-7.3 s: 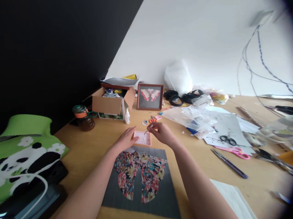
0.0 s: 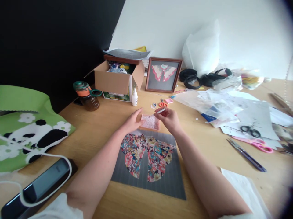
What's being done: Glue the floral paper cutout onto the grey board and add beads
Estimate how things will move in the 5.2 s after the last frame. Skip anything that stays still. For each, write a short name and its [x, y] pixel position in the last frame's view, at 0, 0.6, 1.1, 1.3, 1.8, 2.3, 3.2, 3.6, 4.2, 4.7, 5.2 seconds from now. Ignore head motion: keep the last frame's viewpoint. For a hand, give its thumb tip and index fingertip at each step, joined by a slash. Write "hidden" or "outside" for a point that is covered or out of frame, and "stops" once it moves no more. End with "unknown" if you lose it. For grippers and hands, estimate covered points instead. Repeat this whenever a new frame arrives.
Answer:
white pen-shaped bead picker: [159, 112] [167, 112] [172, 112] [170, 113] [175, 113] [173, 113] [172, 138] [159, 144] stops
right hand: [155, 114]/[156, 112] [166, 107]/[165, 114] [171, 109]/[170, 116] [169, 109]/[169, 116] [174, 106]/[176, 113] [173, 109]/[175, 114] [168, 148]/[165, 139] [158, 153]/[149, 145] [157, 153]/[148, 146] [157, 156]/[150, 151] [157, 154]/[149, 149]

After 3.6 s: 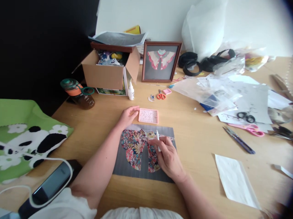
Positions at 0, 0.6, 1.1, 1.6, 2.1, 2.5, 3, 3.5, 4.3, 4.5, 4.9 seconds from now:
right hand: [157, 148]/[148, 141] [156, 148]/[147, 142] [157, 150]/[149, 147] [156, 149]/[148, 145] [156, 150]/[149, 146] [156, 151]/[149, 149] [157, 152]/[150, 152] [156, 151]/[148, 146] [152, 151]/[144, 142] [154, 150]/[146, 142] [156, 149]/[148, 144]

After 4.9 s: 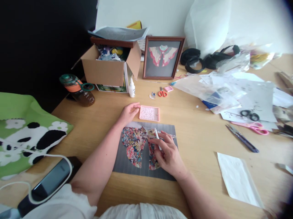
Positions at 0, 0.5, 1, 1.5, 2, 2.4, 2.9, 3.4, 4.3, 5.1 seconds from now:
white pen-shaped bead picker: [157, 139] [156, 137] [164, 127] [165, 125] [187, 128] [201, 132] [171, 136] [160, 144] stops
left hand: [139, 110]/[140, 104] [139, 110]/[140, 104] [139, 110]/[140, 104] [139, 110]/[140, 104] [138, 106]/[140, 99] [149, 119]/[159, 117] [152, 162]/[157, 152] [152, 165]/[154, 153] [152, 165]/[155, 155] [153, 168]/[157, 157]
right hand: [157, 147]/[149, 141] [158, 147]/[148, 139] [153, 142]/[155, 128] [152, 140]/[155, 127] [174, 134]/[176, 127] [194, 131]/[193, 129] [169, 145]/[162, 136] [165, 155]/[151, 145] [164, 154]/[152, 144] [162, 151]/[151, 142]

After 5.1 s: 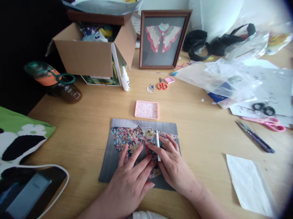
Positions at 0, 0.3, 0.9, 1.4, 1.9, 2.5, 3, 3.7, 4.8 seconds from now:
white pen-shaped bead picker: [158, 145] [156, 145] [158, 145] [161, 149] [160, 150] [161, 152] [188, 128] [180, 125] [188, 129]
left hand: [151, 178]/[155, 163] [152, 179]/[155, 163] [150, 179]/[155, 166] [149, 180]/[155, 170] [152, 184]/[155, 170] [153, 191]/[155, 174] [154, 190]/[154, 174] [155, 189]/[154, 172] [153, 185]/[153, 172]
right hand: [161, 156]/[148, 146] [159, 158]/[146, 144] [160, 158]/[147, 144] [163, 161]/[148, 149] [163, 162]/[149, 152] [164, 163]/[150, 156] [174, 143]/[173, 129] [159, 149]/[166, 128] [167, 145]/[174, 129]

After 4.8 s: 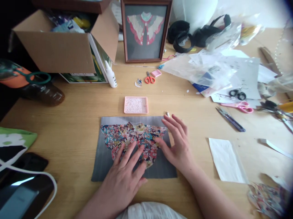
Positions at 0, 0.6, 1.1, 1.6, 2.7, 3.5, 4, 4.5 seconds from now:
grey board with floral cutout and white back: [134, 146] [134, 146] [134, 146] [137, 138] [126, 160] [128, 163] [127, 162] [128, 161]
left hand: [146, 176]/[146, 164] [146, 185]/[147, 178] [144, 183]/[150, 173] [117, 203]/[127, 166] [88, 162]/[98, 157] [93, 161]/[105, 160] [95, 159]/[107, 152] [97, 158]/[109, 144]
right hand: [156, 138]/[161, 121] [163, 168]/[160, 164] [174, 188]/[172, 192] unknown

